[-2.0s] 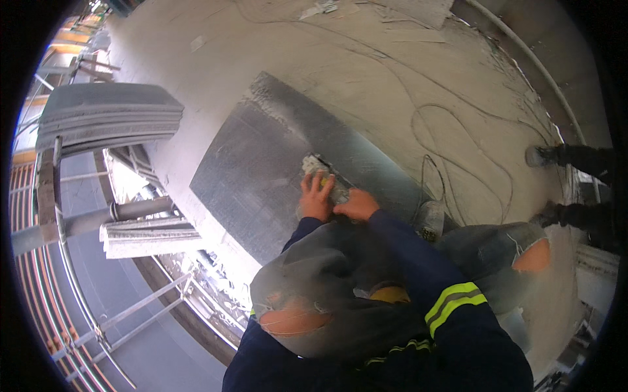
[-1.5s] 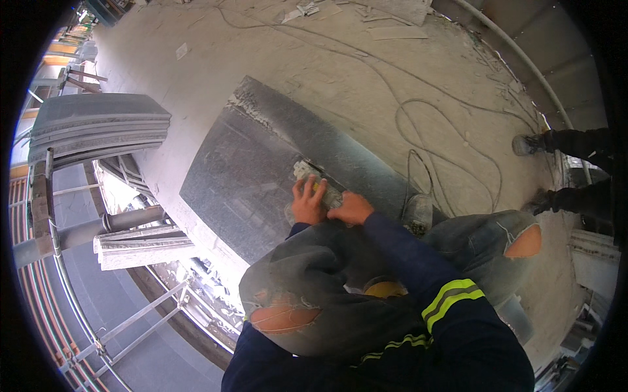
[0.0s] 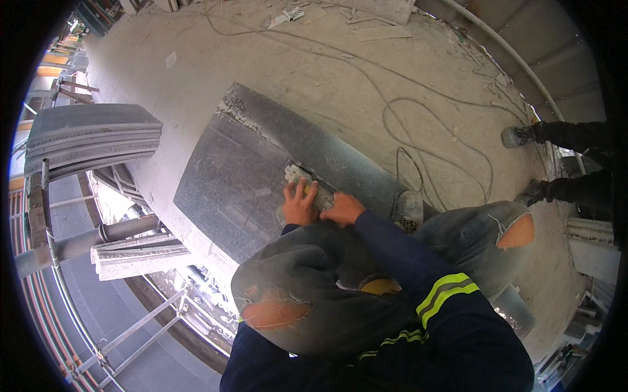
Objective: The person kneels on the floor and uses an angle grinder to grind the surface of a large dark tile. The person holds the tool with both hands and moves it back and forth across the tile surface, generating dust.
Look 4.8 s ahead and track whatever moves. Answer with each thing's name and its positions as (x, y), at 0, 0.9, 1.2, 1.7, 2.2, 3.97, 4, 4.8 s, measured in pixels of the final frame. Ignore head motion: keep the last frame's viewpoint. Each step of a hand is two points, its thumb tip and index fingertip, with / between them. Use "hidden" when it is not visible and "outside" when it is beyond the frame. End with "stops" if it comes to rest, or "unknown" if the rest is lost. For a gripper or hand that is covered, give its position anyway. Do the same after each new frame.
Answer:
grey angle grinder with yellow label: (311, 188) (313, 188) (310, 185) (316, 190) (312, 187) (333, 145) (336, 142) (332, 162)
left hand: (310, 203)/(316, 184) (314, 207)/(318, 184) (311, 202)/(315, 180) (314, 210)/(321, 186) (313, 206)/(317, 182) (335, 249)/(331, 247) (337, 248)/(333, 245) (359, 265)/(355, 263)
right hand: (322, 218)/(336, 202) (324, 218)/(338, 204) (320, 214)/(333, 200) (327, 221)/(341, 205) (323, 215)/(335, 202) (339, 178)/(345, 166) (342, 178)/(347, 165) (340, 197)/(345, 186)

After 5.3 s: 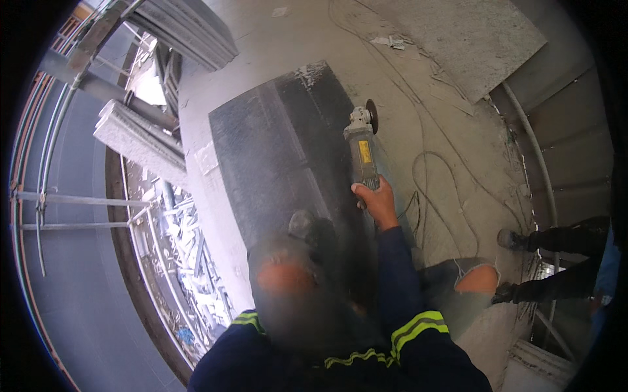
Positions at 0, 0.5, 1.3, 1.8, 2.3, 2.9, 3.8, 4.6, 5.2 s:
grey angle grinder with yellow label: (363, 152) (377, 167) (379, 168) (345, 188) (333, 181) (335, 178) (335, 177) (335, 179) (337, 182)
left hand: (338, 279)/(334, 272) (351, 312)/(347, 306) (299, 257)/(295, 245) (327, 214)/(332, 188) (329, 195)/(339, 181) (332, 191)/(341, 179) (332, 191)/(340, 178) (335, 195)/(342, 179) (335, 197)/(343, 180)
right hand: (355, 185)/(362, 179) (365, 199)/(372, 194) (367, 207)/(372, 196) (343, 220)/(349, 213) (333, 213)/(343, 207) (334, 208)/(344, 203) stops

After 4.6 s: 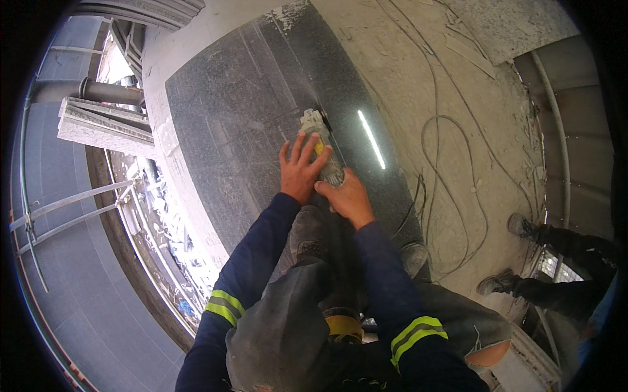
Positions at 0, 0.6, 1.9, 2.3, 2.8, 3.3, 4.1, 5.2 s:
grey angle grinder with yellow label: (321, 149) (323, 152) (323, 150) (325, 155) (324, 158) (324, 151) (326, 154) (328, 160)
left hand: (322, 168)/(329, 148) (321, 170)/(331, 150) (318, 168)/(332, 149) (320, 174)/(335, 157) (317, 175)/(334, 158) (318, 169)/(332, 150) (321, 171)/(335, 153) (323, 178)/(336, 161)
right hand: (320, 184)/(335, 177) (320, 189)/(336, 180) (320, 186)/(334, 178) (323, 193)/(337, 185) (321, 195)/(334, 188) (322, 187)/(335, 178) (323, 189)/(337, 179) (325, 198)/(339, 189)

